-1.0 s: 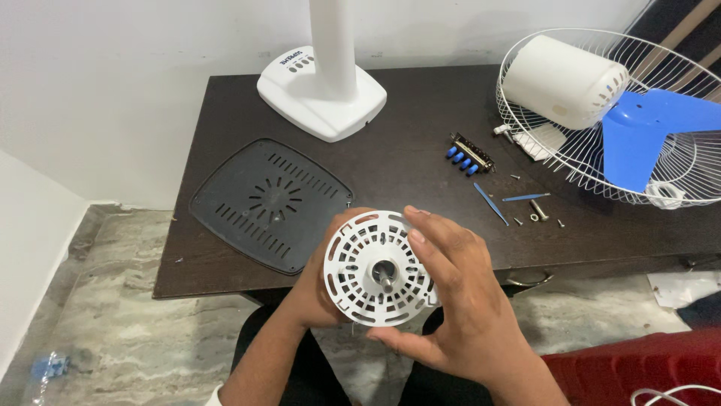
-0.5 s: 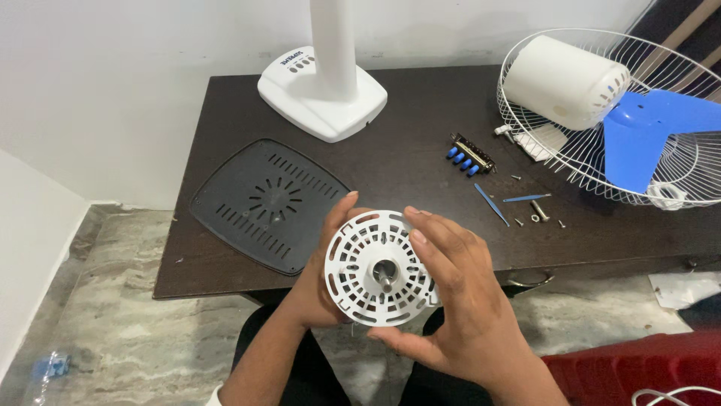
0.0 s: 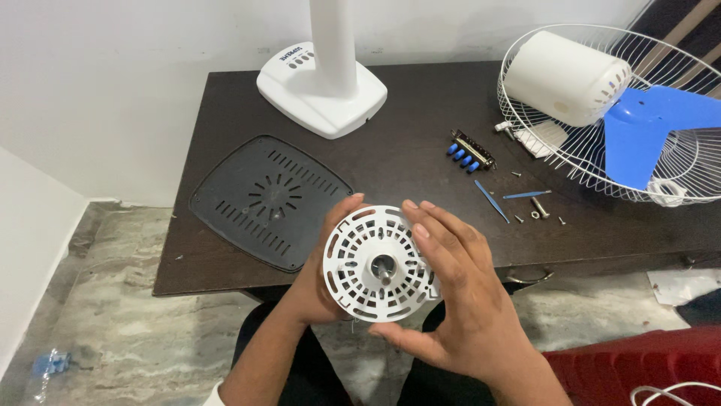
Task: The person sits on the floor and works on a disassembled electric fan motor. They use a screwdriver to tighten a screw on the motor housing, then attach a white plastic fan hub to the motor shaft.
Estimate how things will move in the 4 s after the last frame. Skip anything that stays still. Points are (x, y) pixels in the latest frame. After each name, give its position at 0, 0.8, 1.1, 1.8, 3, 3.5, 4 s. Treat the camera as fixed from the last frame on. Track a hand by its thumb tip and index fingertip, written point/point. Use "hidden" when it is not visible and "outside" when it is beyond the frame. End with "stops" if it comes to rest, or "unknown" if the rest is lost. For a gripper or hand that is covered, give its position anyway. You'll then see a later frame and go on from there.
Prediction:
left hand: (389, 317)/(359, 199) (383, 316)/(369, 206) (392, 303)/(340, 198) (392, 301)/(356, 231) (377, 285)/(347, 235) unknown
right hand: (369, 331)/(415, 230) (377, 325)/(421, 225) (384, 321)/(429, 217) (409, 296)/(408, 236) (403, 300)/(405, 234) (449, 283)/(477, 226) (578, 237)/(588, 225)

